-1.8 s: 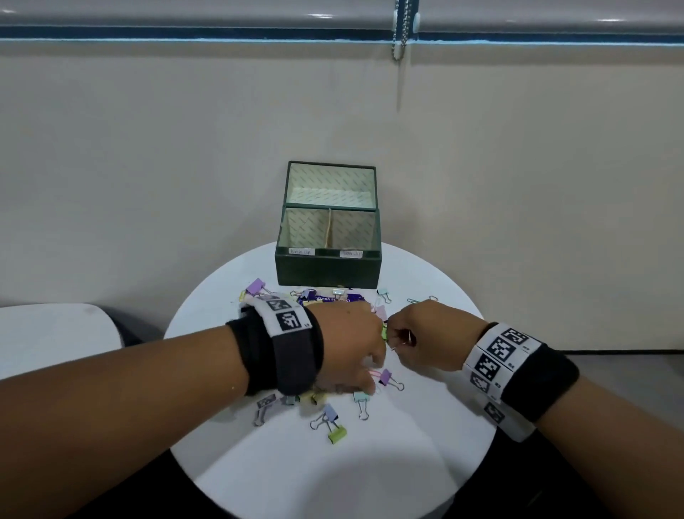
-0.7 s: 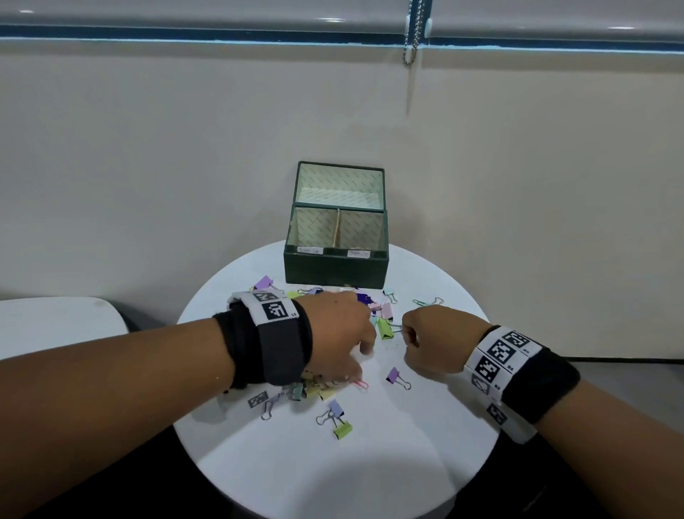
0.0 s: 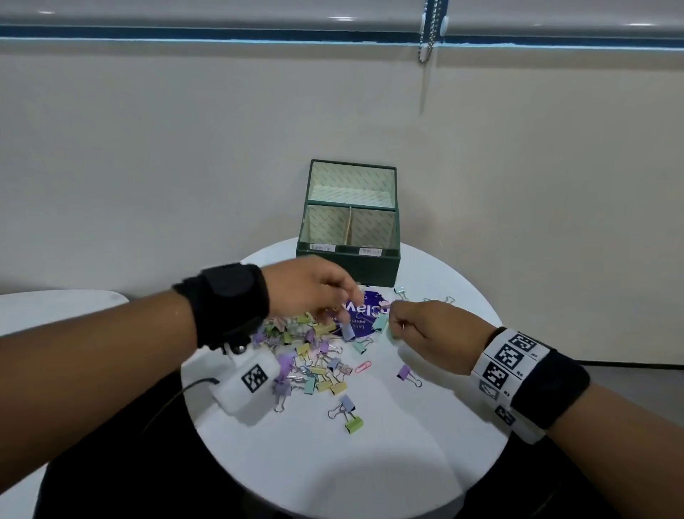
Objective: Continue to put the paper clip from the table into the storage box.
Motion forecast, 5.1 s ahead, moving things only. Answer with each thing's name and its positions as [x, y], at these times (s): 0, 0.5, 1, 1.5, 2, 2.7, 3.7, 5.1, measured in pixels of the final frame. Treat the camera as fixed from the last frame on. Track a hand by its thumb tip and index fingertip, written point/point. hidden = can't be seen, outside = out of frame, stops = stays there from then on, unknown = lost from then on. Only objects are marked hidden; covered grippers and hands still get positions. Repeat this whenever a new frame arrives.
left hand: [348, 298]/[359, 305] [306, 391]/[300, 373] [285, 332]/[274, 332] [285, 295]/[273, 302] [295, 346]/[297, 350] [310, 370]/[313, 374] [338, 218]/[356, 204] [296, 314]/[295, 299]
right hand: [404, 325]/[403, 334] [376, 348]/[376, 349] [372, 287]/[372, 291] [343, 336]/[342, 345] [339, 339]/[335, 346] [341, 330]/[345, 334] [383, 226]/[370, 217] [345, 331]/[338, 318]

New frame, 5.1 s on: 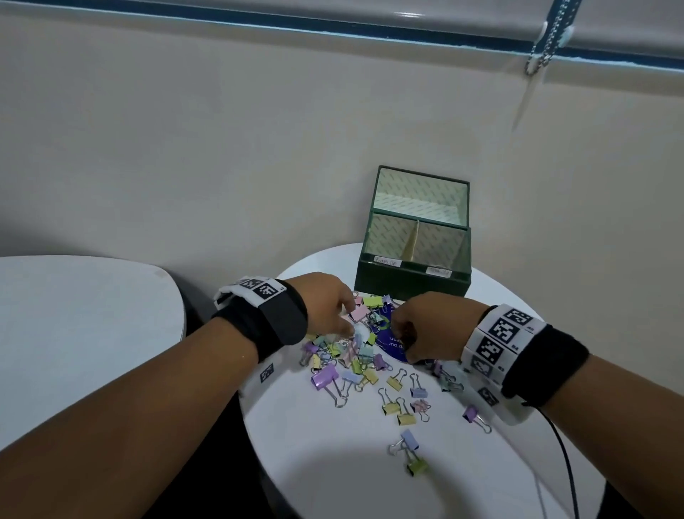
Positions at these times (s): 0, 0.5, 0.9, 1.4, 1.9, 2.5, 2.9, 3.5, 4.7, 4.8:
left hand: [356, 328]/[354, 311] [343, 318]/[346, 323] [355, 348]/[365, 336] [363, 317]/[347, 318] [342, 328]/[355, 320] [347, 324]/[341, 329] [349, 336]/[350, 328] [346, 330]/[362, 323] [358, 301]/[361, 287] [353, 300]/[354, 290]
right hand: [408, 356]/[399, 339] [410, 352]/[402, 340] [401, 346]/[396, 338] [418, 346]/[416, 352] [463, 271]/[451, 272] [417, 358]/[419, 360] [492, 276]/[479, 274] [437, 341]/[443, 339] [431, 365]/[435, 351] [432, 342]/[435, 339]

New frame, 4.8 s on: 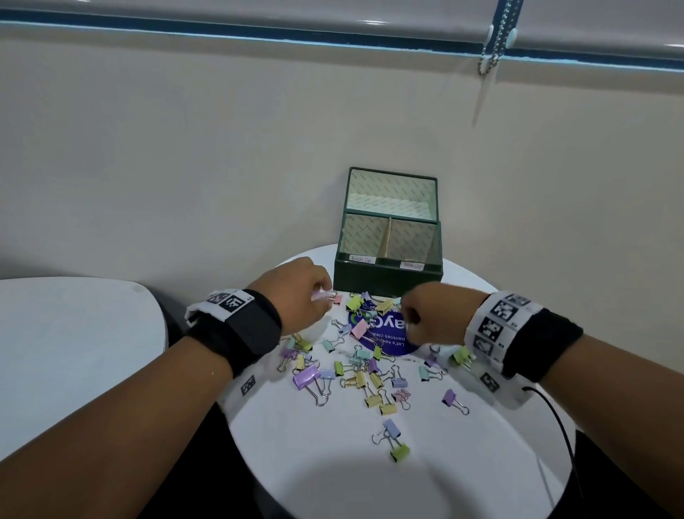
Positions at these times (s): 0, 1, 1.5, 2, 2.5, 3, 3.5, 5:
left hand: [331, 299]/[332, 289] [286, 339]/[278, 336] [306, 298]/[301, 286] [290, 298]/[286, 306] [299, 300]/[318, 302] [362, 373]/[361, 348] [344, 334]/[349, 330] [368, 338]/[362, 340]
right hand: [409, 333]/[412, 330] [347, 343]/[304, 341] [323, 326]/[331, 329] [311, 319]/[317, 319] [405, 289]/[395, 291] [367, 369]/[395, 366] [413, 338]/[414, 341] [416, 247]/[413, 250]

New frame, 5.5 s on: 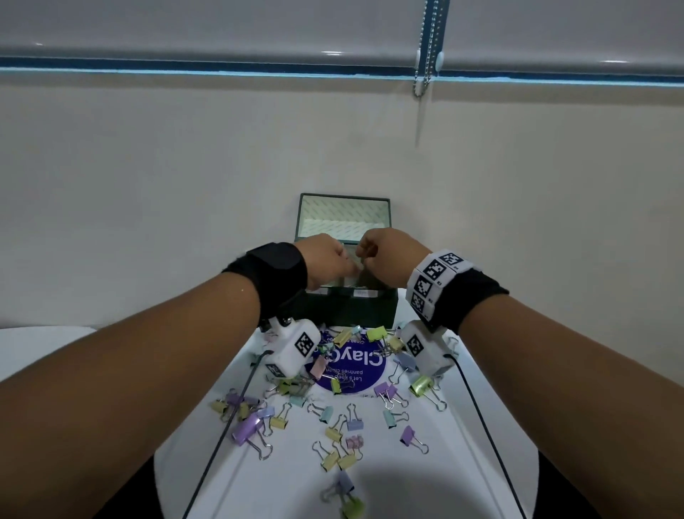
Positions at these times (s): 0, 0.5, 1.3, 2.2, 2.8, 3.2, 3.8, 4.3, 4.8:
pink binder clip: [318, 367] [318, 367] [318, 367] [318, 367] [318, 367] [318, 367] [318, 367] [319, 366] [308, 252]
lime green binder clip: [310, 336] [310, 336] [310, 336] [332, 348] [316, 255] hidden hidden hidden hidden
yellow binder clip: [395, 344] [395, 344] [395, 344] [395, 344] [395, 344] [395, 344] [392, 342] [397, 322] [356, 263]
left hand: [359, 268]/[347, 275] [302, 282]/[304, 286] [295, 339]/[289, 336] [302, 359]/[308, 345] [286, 356]/[300, 342] [292, 318]/[294, 324] [341, 280]/[334, 259] [323, 376]/[340, 361] [325, 259]/[314, 251]
right hand: [368, 260]/[359, 258] [413, 311]/[404, 320] [349, 352]/[329, 341] [336, 359]/[321, 334] [313, 260]/[322, 249] [395, 321]/[395, 325] [394, 351]/[385, 332] [399, 318]/[398, 318] [350, 268]/[360, 260]

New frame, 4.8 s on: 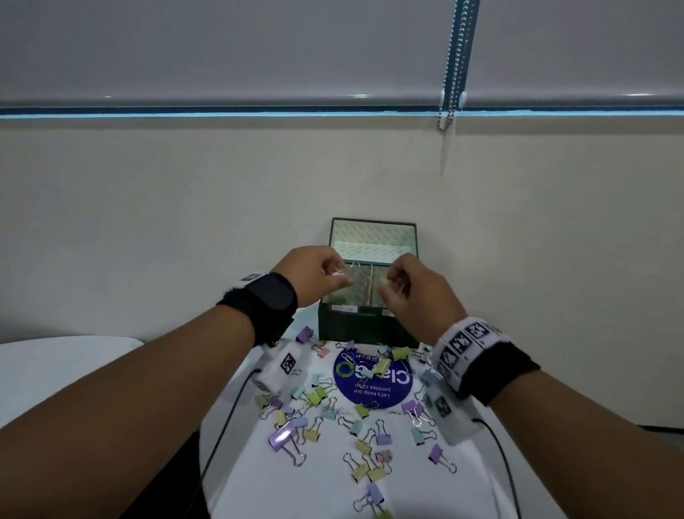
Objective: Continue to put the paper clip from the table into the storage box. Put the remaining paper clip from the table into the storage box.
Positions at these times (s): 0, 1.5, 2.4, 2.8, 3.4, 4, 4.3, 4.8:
left hand: [355, 279]/[345, 272] [310, 353]/[316, 353] [319, 301]/[315, 302] [327, 297]/[323, 299] [291, 364]/[308, 360] [307, 370]/[324, 367] [313, 387]/[318, 378] [313, 376]/[324, 371]
right hand: [379, 288]/[388, 281] [374, 321]/[374, 328] [359, 277]/[363, 284] [358, 281]/[342, 282] [394, 361]/[370, 356] [377, 358]/[357, 354] [370, 356]/[363, 354] [383, 369]/[376, 369]

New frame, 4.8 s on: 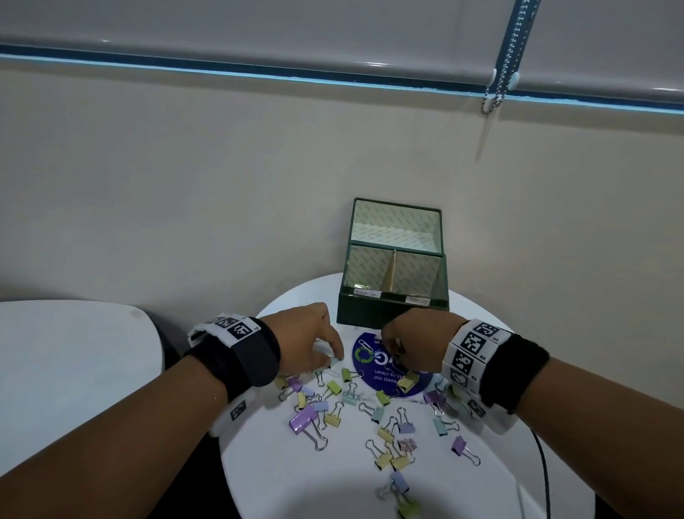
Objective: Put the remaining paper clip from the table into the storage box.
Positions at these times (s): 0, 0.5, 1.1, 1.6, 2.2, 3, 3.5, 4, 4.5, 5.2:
lime green binder clip: [424, 343] [424, 343] [424, 343] [424, 343] [424, 343] [394, 281] [375, 243] [371, 282] stops
left hand: [335, 360]/[345, 355] [331, 355]/[344, 356] [339, 290]/[342, 291] [345, 261]/[363, 260] [327, 335]/[326, 331] [418, 349]/[426, 339] [394, 253]/[384, 236] [332, 292]/[338, 287] [283, 383]/[320, 349] [288, 372]/[295, 376]
right hand: [405, 357]/[398, 357] [372, 271]/[360, 256] [394, 367]/[376, 353] [435, 255]/[428, 252] [466, 324]/[459, 322] [462, 328]/[462, 338] [456, 351]/[460, 351] [455, 345]/[462, 341] [371, 261]/[370, 260] [351, 368]/[357, 374]

